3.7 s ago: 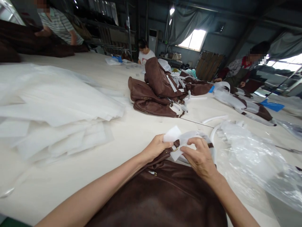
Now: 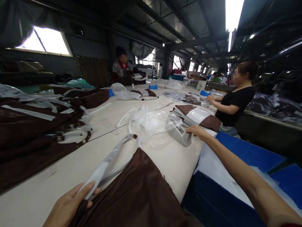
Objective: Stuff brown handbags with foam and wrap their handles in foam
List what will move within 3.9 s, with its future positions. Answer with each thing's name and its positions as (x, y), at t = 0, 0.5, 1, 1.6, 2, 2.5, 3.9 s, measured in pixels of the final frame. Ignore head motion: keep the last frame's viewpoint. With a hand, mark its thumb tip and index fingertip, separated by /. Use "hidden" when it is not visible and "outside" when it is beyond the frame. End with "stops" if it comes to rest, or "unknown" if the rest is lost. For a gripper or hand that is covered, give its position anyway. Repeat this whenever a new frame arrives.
brown handbag: hidden (132, 198) (130, 200) outside outside outside outside
small white foam wrap: hidden (96, 180) (94, 181) (82, 190) (90, 184) (86, 186) (95, 183)
piece of clear tape: hidden (192, 130) (196, 150) (82, 191) hidden hidden hidden
right hand: (185, 131)/(188, 132) (193, 132)/(196, 134) (193, 145)/(198, 150) (85, 184)/(95, 186) (87, 190)/(101, 194) (89, 193)/(95, 196) (88, 186)/(91, 198)

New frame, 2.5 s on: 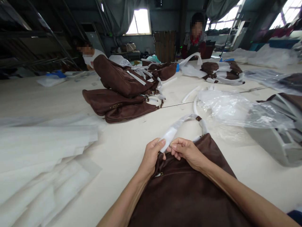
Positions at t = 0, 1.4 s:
brown handbag: (184, 189) (182, 179)
left hand: (166, 140)/(168, 147) (169, 139)/(174, 140)

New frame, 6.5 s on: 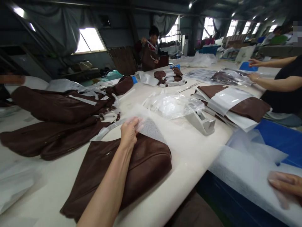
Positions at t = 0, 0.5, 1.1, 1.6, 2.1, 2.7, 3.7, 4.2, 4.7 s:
long white foam strip: (150, 126) (193, 144) (144, 137) (127, 161) (118, 186) (125, 178) (125, 182) (161, 201) outside
left hand: (136, 115)/(137, 115) (201, 174)/(200, 146) (116, 129)/(120, 122) (91, 109)/(95, 106) (118, 145)/(117, 146) (121, 146)/(121, 143) (109, 141)/(109, 143) (153, 205)/(167, 213) (166, 211)/(179, 207)
right hand: (269, 177)/(281, 195) (197, 142)/(192, 140) (171, 162)/(167, 138) (150, 185)/(143, 179) (127, 200)/(129, 189) (134, 193)/(137, 177) (153, 193)/(152, 184) unknown

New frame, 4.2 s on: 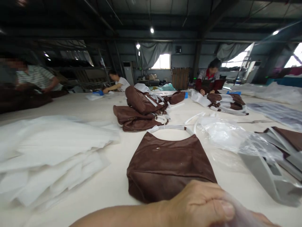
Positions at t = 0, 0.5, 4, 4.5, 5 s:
brown handbag: (170, 164) (170, 164) (166, 165) (176, 169) (173, 154)
long white foam strip: (238, 214) outside (165, 126) (165, 153) (166, 189)
left hand: (238, 210)/outside (262, 225)/outside (168, 120)/(167, 116) (165, 175)/(168, 170) (166, 139)/(165, 137)

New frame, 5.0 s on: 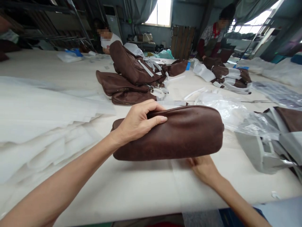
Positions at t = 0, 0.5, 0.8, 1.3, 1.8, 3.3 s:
brown handbag: (170, 132) (171, 144) (169, 148) (169, 145) (170, 146) (152, 137)
long white foam strip: (162, 166) (160, 206) (163, 216) stops
left hand: (167, 117)/(165, 115) (173, 151)/(173, 142) (156, 179)/(163, 144) (154, 150)/(153, 153) (134, 151)/(138, 158) unknown

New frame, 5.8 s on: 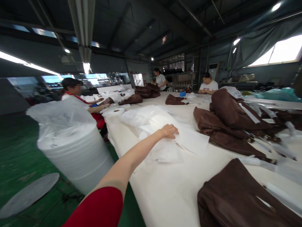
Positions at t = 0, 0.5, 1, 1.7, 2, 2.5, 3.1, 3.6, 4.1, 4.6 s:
brown handbag: (245, 202) (245, 202) (245, 202) outside outside outside (279, 226) outside outside outside
wide white foam sheet: (182, 134) (176, 132) outside outside outside outside outside outside outside outside
left hand: (174, 138)/(177, 134) (179, 128)/(177, 127) outside outside outside outside outside unknown

